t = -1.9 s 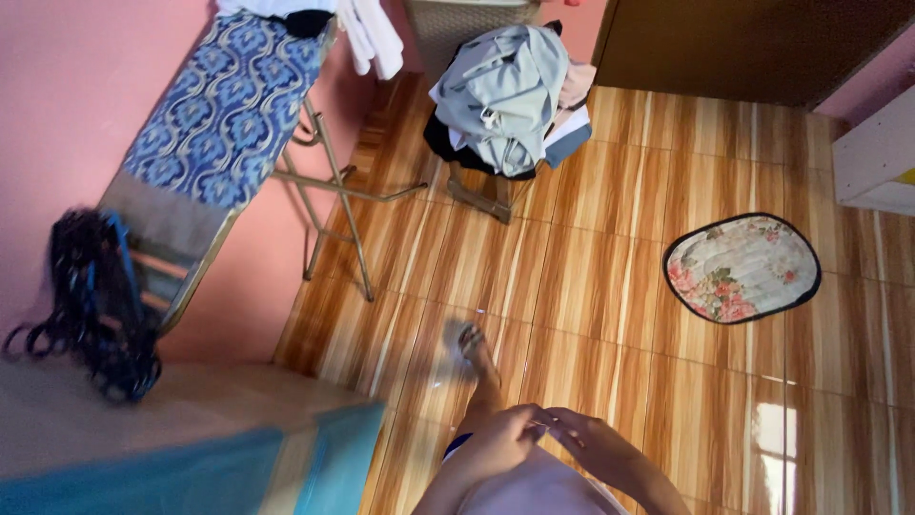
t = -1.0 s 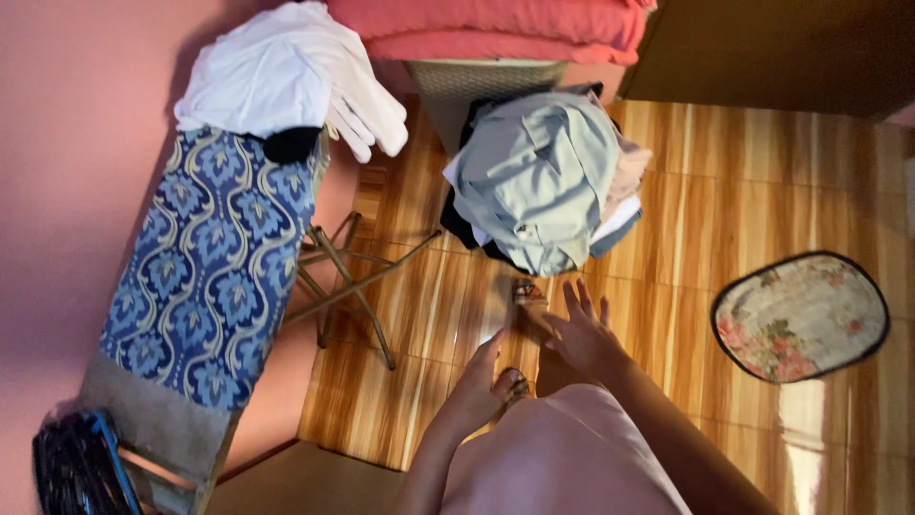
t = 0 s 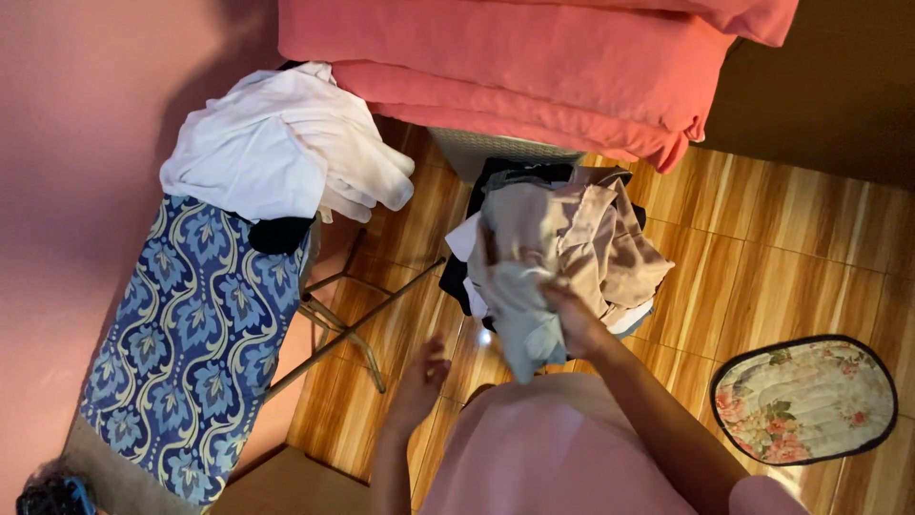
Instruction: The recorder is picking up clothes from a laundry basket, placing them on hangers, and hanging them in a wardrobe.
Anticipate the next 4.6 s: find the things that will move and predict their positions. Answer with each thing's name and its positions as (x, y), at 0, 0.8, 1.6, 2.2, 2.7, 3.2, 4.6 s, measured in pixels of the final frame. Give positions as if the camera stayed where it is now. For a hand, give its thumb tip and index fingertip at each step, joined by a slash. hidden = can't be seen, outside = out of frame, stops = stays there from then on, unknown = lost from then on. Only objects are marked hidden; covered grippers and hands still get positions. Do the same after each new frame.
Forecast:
pale green top with gold buttons: (520, 286) (278, 445) (200, 343) (222, 331) (217, 327) (43, 428) (128, 348)
left hand: (447, 361)/(438, 333) outside/(156, 498) (134, 447)/(139, 425) (176, 340)/(117, 354) (58, 358)/(102, 350) outside (253, 386)/(261, 378)
right hand: (540, 277)/(515, 277) (401, 327)/(381, 308) (281, 362)/(277, 341) (324, 367)/(336, 347) (360, 290)/(364, 285) (271, 220)/(271, 219) (131, 255)/(92, 201)

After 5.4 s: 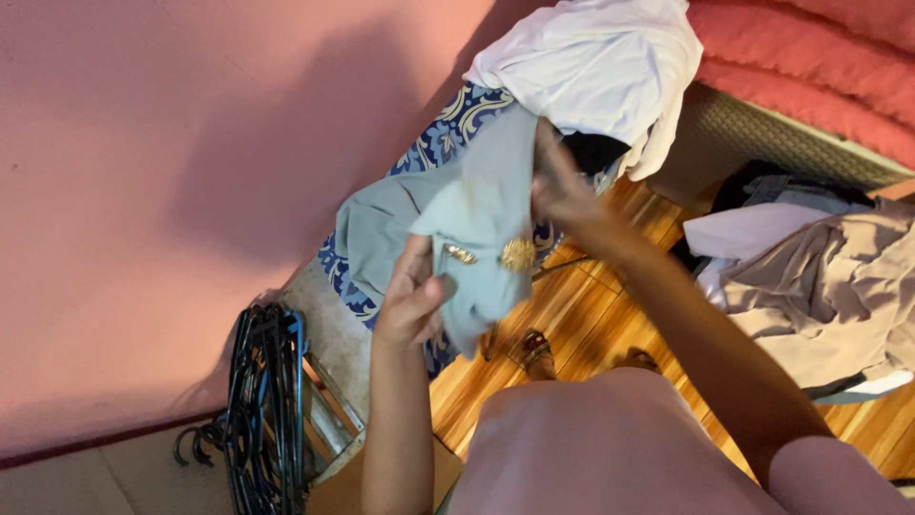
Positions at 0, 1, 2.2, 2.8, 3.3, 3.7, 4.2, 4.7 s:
pale green top with gold buttons: (455, 229) (551, 228) (650, 274) (599, 272) (585, 240) (570, 228) (522, 226) (460, 244)
left hand: (445, 278)/(451, 205) (666, 255)/(658, 197) (530, 297)/(515, 298) (535, 285)/(569, 225) (565, 245)/(541, 213) (492, 266)/(485, 253) (487, 266)/(453, 258) (366, 327)/(357, 318)
right hand: (519, 204)/(538, 121) (693, 235)/(693, 161) (741, 160)/(735, 142) (675, 195)/(655, 187) (625, 216)/(605, 160) (621, 151)/(602, 141) (584, 137)/(559, 97) (466, 205)/(433, 175)

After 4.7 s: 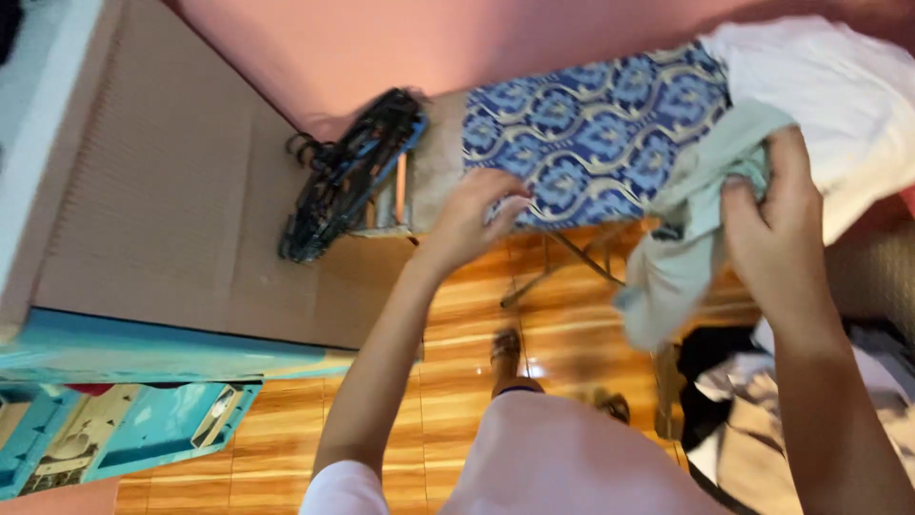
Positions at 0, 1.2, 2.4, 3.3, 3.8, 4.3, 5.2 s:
pale green top with gold buttons: (693, 207) (517, 228) (765, 255) (872, 266) (835, 293) (875, 352) (896, 371)
black plastic hanger: hidden (359, 193) (684, 322) (764, 339) (726, 354) (752, 379) (802, 428)
left hand: (518, 209)/(517, 196) (319, 230)/(319, 216) (663, 346)/(670, 337) (722, 360)/(730, 357) (688, 373)/(696, 370) (726, 390)/(735, 392) (796, 400)/(810, 426)
right hand: (740, 179)/(743, 131) (553, 201)/(548, 177) (747, 306)/(725, 272) (781, 321)/(791, 313) (843, 314)/(836, 272) (895, 387)/(872, 321) (876, 433)/(868, 386)

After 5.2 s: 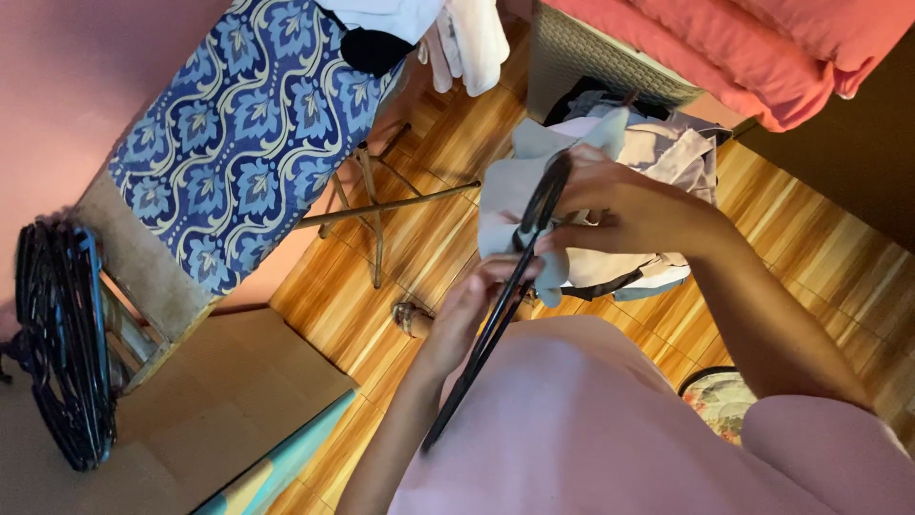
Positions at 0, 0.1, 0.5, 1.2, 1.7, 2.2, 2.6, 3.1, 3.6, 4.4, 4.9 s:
pale green top with gold buttons: (526, 193) (519, 193) (516, 214) (488, 229) (478, 217) (508, 227) (503, 230) (482, 244) (473, 235) (463, 240) (464, 261)
black plastic hanger: (508, 293) (505, 294) (510, 232) (515, 182) (505, 167) (538, 162) (555, 174) (549, 220) (524, 196) (513, 196) (527, 230)
left hand: (484, 279)/(526, 272) (502, 275)/(526, 256) (465, 291)/(460, 267) (373, 261)/(351, 251) (344, 220)/(276, 166) (371, 227)/(295, 179) (371, 237)/(310, 187) (341, 230)/(261, 185) (325, 244)/(299, 211) (308, 232)/(286, 199) (311, 248)/(292, 231)
right hand: (544, 257)/(515, 225) (544, 255)/(519, 223) (569, 208)/(563, 192) (566, 191)/(564, 182) (563, 181)/(575, 199) (612, 166)/(626, 195) (622, 152)/(642, 192) (572, 242)/(577, 228) (570, 207)/(572, 185) (546, 221)/(555, 211) (576, 247)/(574, 225)

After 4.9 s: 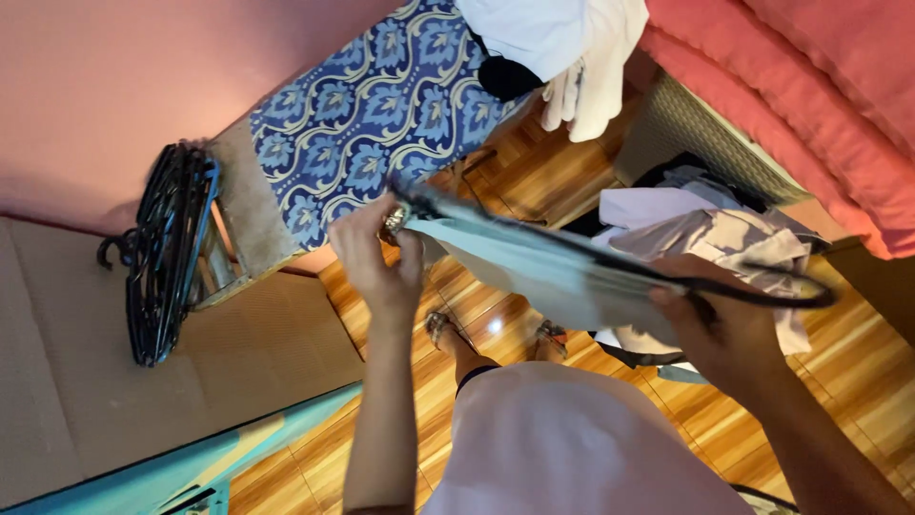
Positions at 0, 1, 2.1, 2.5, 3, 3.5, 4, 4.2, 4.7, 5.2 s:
pale green top with gold buttons: (543, 275) (589, 288) (537, 269) (571, 236) (628, 174) (602, 179) (603, 171) (625, 172) (634, 248) (637, 236)
black plastic hanger: (615, 262) (652, 246) (491, 233) (476, 253) (381, 281) (432, 263) (448, 263) (440, 270) (461, 248) (538, 220)
left hand: (400, 222)/(393, 202) (427, 254)/(433, 232) (334, 309)/(317, 296) (421, 276)/(428, 245) (292, 338)/(290, 315) (391, 299)/(390, 284) (400, 298)/(406, 287) (392, 309)/(393, 307) (430, 281)/(432, 273) (489, 235)/(488, 230)
right hand: (656, 291)/(657, 270) (703, 273)/(693, 243) (588, 200)/(595, 186) (619, 162)/(607, 154) (699, 46)/(691, 62) (647, 65)/(650, 87) (665, 69)/(659, 77) (731, 69)/(721, 76) (750, 246)/(771, 239) (673, 177)/(714, 182)

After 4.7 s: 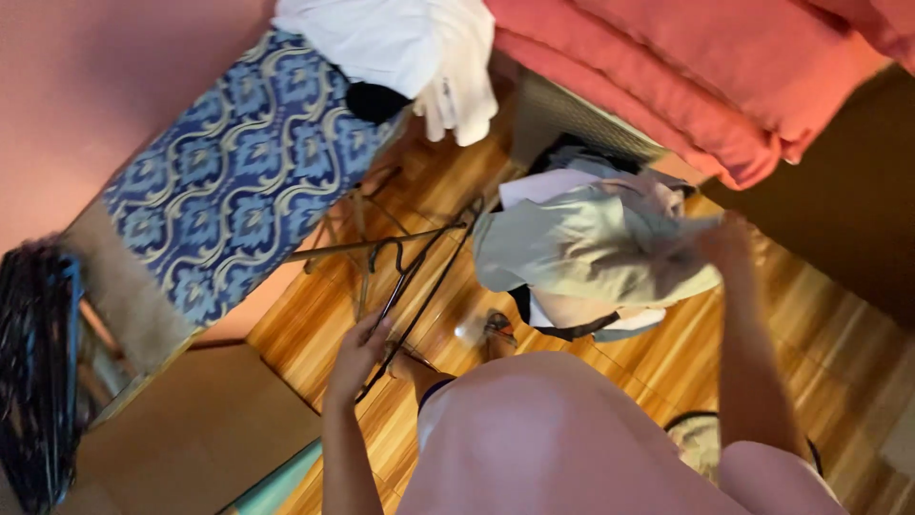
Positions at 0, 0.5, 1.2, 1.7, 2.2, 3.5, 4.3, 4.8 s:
pale green top with gold buttons: (589, 246) (588, 234) (594, 249) (595, 247) (595, 243) (561, 241) (594, 203) (486, 234)
black plastic hanger: (417, 286) (483, 243) (541, 218) (539, 233) (532, 237) (512, 261) (501, 207) (510, 197)
left hand: (392, 325)/(395, 316) (439, 268)/(438, 262) (505, 223)/(516, 211) (490, 242)/(497, 231) (499, 247)/(503, 236) (496, 275)/(500, 261) (485, 256)/(487, 245) (411, 272)/(412, 263)
right hand: (692, 220)/(708, 209) (605, 173)/(644, 169) (653, 232)/(659, 231) (663, 220)/(671, 223) (659, 215)/(660, 209) (599, 210)/(600, 192) (514, 243)/(511, 206) (650, 184)/(650, 169)

